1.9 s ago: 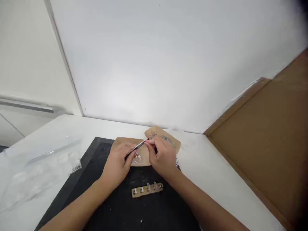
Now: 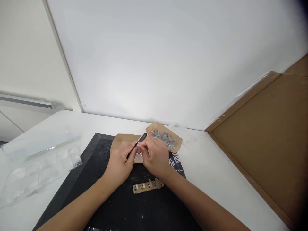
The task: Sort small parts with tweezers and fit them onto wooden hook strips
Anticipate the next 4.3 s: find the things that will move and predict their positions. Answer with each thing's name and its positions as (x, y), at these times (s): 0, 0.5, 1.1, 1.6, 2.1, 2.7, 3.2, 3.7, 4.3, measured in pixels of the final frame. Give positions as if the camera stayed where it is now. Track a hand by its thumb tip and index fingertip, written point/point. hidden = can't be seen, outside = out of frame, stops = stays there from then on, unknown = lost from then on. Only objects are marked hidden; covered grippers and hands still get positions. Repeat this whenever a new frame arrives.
small translucent nail tip: (138, 145) (139, 145) (142, 137) (142, 138) (142, 138) (142, 139) (142, 138) (143, 139) (142, 141)

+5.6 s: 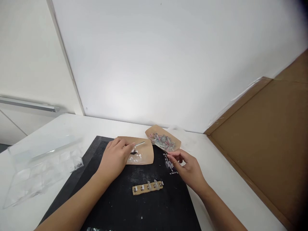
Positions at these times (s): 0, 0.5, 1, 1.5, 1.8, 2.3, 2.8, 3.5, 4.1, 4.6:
flat black tweezers: (133, 147) (133, 146) (134, 150) (129, 154) stops
small translucent nail tip: (167, 154) (166, 156) (162, 162) (159, 169) (157, 174) (159, 176) (159, 176) (160, 177) (169, 178) (165, 179)
left hand: (131, 149)/(134, 145) (133, 148)/(133, 139) (135, 152)/(136, 149) (146, 163)/(149, 165) (154, 171)/(156, 177) (157, 173)/(158, 178) (158, 174)/(159, 178) (158, 177)/(160, 183) (143, 174)/(160, 164) (138, 183)/(159, 178)
right hand: (169, 155)/(169, 155) (167, 160)/(167, 159) (164, 162)/(167, 164) (162, 169)/(164, 173) (161, 174)/(160, 177) (163, 177)/(163, 182) (158, 184)/(160, 180) (158, 185)/(158, 174) (169, 188)/(168, 178) (165, 191)/(165, 180)

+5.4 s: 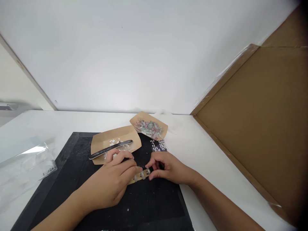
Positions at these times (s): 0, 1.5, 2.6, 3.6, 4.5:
left hand: (126, 178)/(143, 171) (149, 183)/(152, 175) (134, 164)/(145, 158) (117, 152)/(116, 141) (118, 152)/(116, 146)
right hand: (149, 180)/(149, 170) (159, 159)/(155, 146) (164, 145)/(160, 148) (139, 174)/(136, 167) (115, 194)/(124, 182)

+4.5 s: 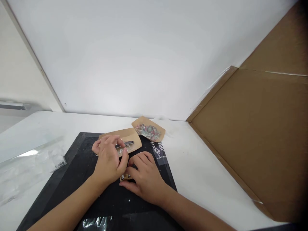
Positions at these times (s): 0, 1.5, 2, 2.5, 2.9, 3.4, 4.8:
small silvery nail tip piece: (123, 178) (126, 179) (138, 167) (142, 166) (143, 160) stops
left hand: (124, 149)/(123, 143) (118, 151)/(117, 141) (131, 164)/(136, 163) (136, 166)/(142, 168) (136, 163)/(141, 161) (136, 161)/(141, 159) (138, 162)/(142, 164)
right hand: (121, 184)/(127, 175) (126, 181)/(126, 179) (139, 167)/(136, 166) (143, 165)/(142, 166) (144, 162)/(141, 160) stops

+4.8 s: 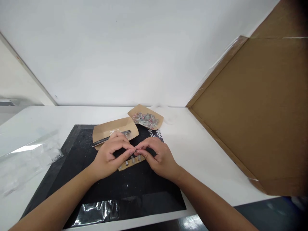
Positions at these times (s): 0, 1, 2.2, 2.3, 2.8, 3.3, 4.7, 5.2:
small silvery nail tip piece: (135, 150) (138, 154) (131, 158) (128, 160) (118, 167) stops
left hand: (133, 150)/(137, 152) (135, 152)/(137, 154) (114, 132)/(113, 124) (115, 133)/(115, 126) (115, 136)/(116, 127) (114, 137)/(116, 128) (111, 133)/(118, 127) (112, 134)/(114, 121)
right hand: (139, 150)/(136, 150) (140, 154)/(136, 153) (134, 158)/(130, 156) (131, 161)/(127, 159) (119, 168)/(118, 168) (119, 168)/(119, 167) (167, 125)/(160, 127) (160, 128)/(158, 129)

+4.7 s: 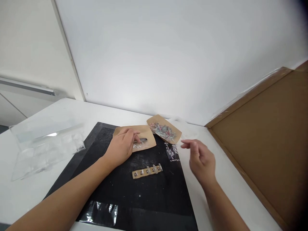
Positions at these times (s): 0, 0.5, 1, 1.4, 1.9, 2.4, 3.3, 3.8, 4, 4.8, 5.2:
small clear nail tip: hidden hidden hidden (165, 136) (166, 129) (150, 144) (150, 141) (147, 143) (147, 143) (150, 138) (148, 138)
left hand: (134, 137)/(141, 133) (134, 139)/(139, 127) (134, 139)/(137, 128) (133, 138)/(136, 128) (136, 141)/(141, 134) (146, 143)/(152, 135) (147, 145)/(149, 140) (145, 145)/(152, 139) (146, 145)/(150, 139) (132, 142)/(130, 142) (134, 138)/(135, 140)
right hand: (192, 142)/(182, 142) (180, 143)/(177, 144) (171, 132)/(169, 132) (167, 136)/(169, 137) (167, 129)/(167, 131) (151, 145)/(153, 150) (152, 142)/(149, 139) (146, 146)/(145, 144) (148, 145)/(150, 144) (150, 137)/(150, 139) (149, 138)/(149, 139)

